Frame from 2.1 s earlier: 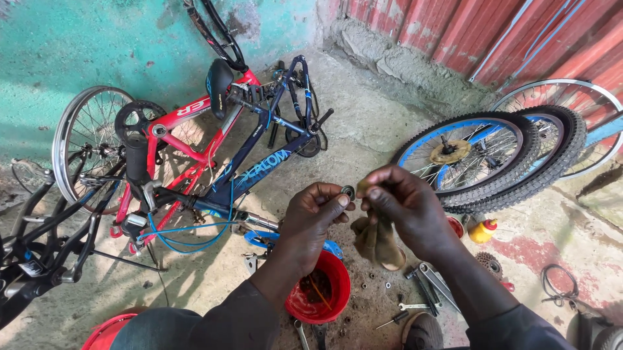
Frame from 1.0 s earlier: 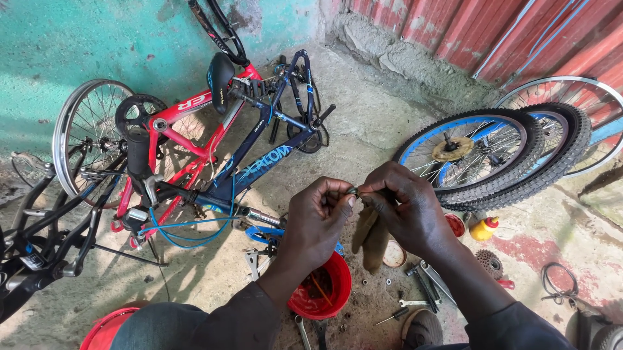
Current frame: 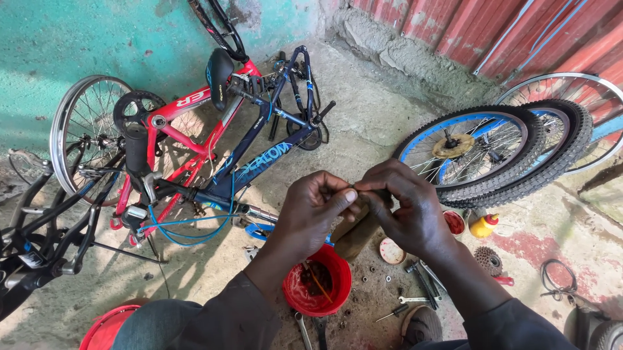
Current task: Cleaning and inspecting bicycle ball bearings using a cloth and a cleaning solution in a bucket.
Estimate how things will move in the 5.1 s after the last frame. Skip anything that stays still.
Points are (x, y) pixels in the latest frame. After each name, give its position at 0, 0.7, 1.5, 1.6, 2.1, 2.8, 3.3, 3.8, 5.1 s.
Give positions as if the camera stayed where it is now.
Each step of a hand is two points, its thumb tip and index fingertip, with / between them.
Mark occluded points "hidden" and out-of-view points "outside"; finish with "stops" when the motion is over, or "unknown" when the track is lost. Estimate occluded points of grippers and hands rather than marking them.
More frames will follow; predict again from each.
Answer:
small metal bearing cone: (352, 190) (346, 176) (358, 181) (355, 190) (349, 196) (349, 182) (347, 175) (350, 178) (356, 182)
olive-brown cloth: (356, 231) (356, 234) (375, 207) (369, 223) (353, 232) (347, 235) (362, 239) (361, 240) (349, 234)
left hand: (354, 192)/(353, 195) (348, 179)/(346, 177) (352, 183)/(354, 189) (350, 187)/(350, 190) (351, 201)/(345, 191) (353, 187)/(346, 178) (347, 178)/(340, 170) (344, 182)/(345, 169) (353, 184)/(353, 172)
right hand: (360, 191)/(357, 187) (350, 187)/(357, 181) (356, 188)/(363, 176) (359, 191)/(357, 188) (356, 194)/(349, 195) (358, 185)/(352, 182) (355, 189)/(352, 183) (369, 189)/(372, 178) (361, 188)/(362, 181)

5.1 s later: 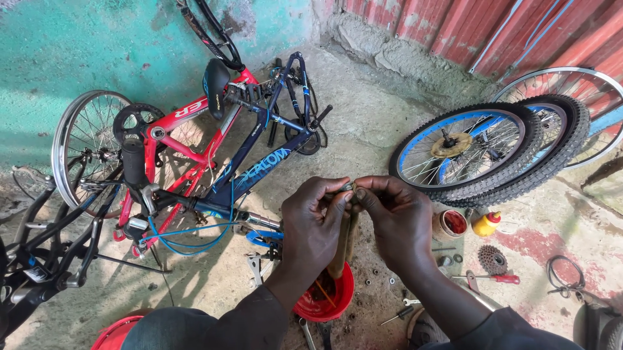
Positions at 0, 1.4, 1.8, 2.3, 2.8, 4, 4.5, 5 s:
small metal bearing cone: (349, 187) (335, 187) (336, 182) (340, 184) (343, 187) (342, 185) (344, 190) (342, 185)
olive-brown cloth: (345, 238) (357, 215) (343, 218) (351, 222) (344, 221) (336, 232) (366, 208) (347, 229)
left hand: (346, 189)/(345, 177) (332, 191)/(336, 173) (337, 188)/(334, 178) (344, 190)/(336, 180) (347, 194)/(341, 182) (346, 190)/(342, 176) (347, 199)/(344, 186) (333, 188)/(339, 182)
right hand: (354, 192)/(355, 185) (369, 186)/(367, 177) (357, 191)/(357, 181) (348, 193)/(352, 181) (348, 189)/(353, 182) (348, 189)/(350, 182) (372, 178)/(371, 167) (366, 187)/(362, 174)

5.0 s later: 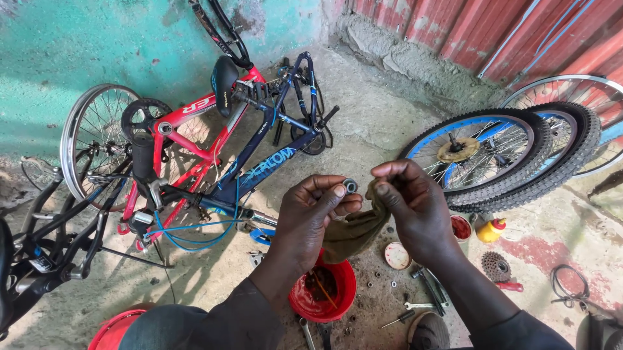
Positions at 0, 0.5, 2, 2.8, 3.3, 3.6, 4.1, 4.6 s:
small metal bearing cone: (350, 186) (356, 193) (350, 190) (357, 195) (355, 206) (349, 200) (351, 203) (358, 208)
olive-brown cloth: (354, 230) (370, 235) (357, 245) (362, 250) (373, 264) (358, 230) (351, 250) (377, 248)
left hand: (342, 188)/(347, 182) (351, 194)/(353, 182) (349, 193)/(346, 186) (357, 202)/(352, 191) (352, 207)/(354, 203) (344, 200)/(346, 196) (345, 201)/(348, 195) (358, 215)/(356, 205)
right hand: (375, 189)/(372, 175) (364, 196)/(365, 187) (345, 210)/(349, 189) (357, 205)/(358, 199) (361, 207)/(363, 203) (350, 218)/(355, 204) (363, 207)/(363, 199) (366, 215)/(366, 217)

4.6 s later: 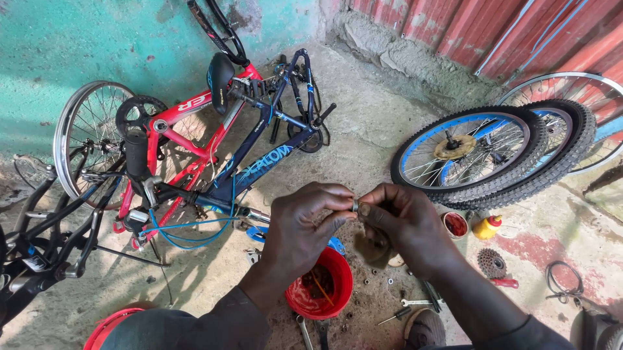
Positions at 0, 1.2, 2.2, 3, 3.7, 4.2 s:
olive-brown cloth: (374, 245) (362, 293) (383, 221) (383, 219) (382, 253) (379, 251)
left hand: (354, 212)/(352, 202) (356, 214)/(361, 215) (356, 218)/(355, 200) (339, 199)/(350, 194) (360, 217)/(366, 198) (353, 209)/(362, 219)

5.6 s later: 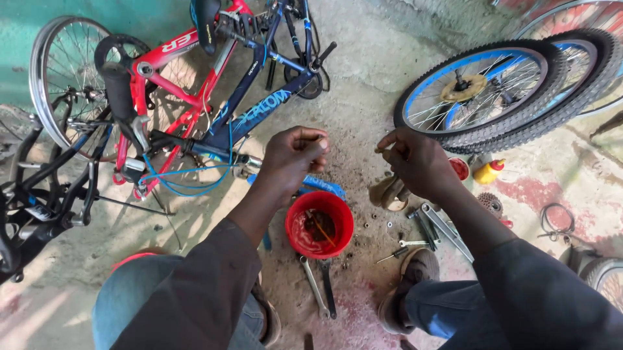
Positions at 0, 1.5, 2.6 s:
olive-brown cloth: (387, 190) (454, 260) (454, 260)
left hand: (325, 141)/(326, 137) (347, 190)/(348, 185) (289, 182)/(293, 181)
right hand: (387, 156)/(383, 150) (356, 234)/(360, 236) (234, 236)/(232, 236)

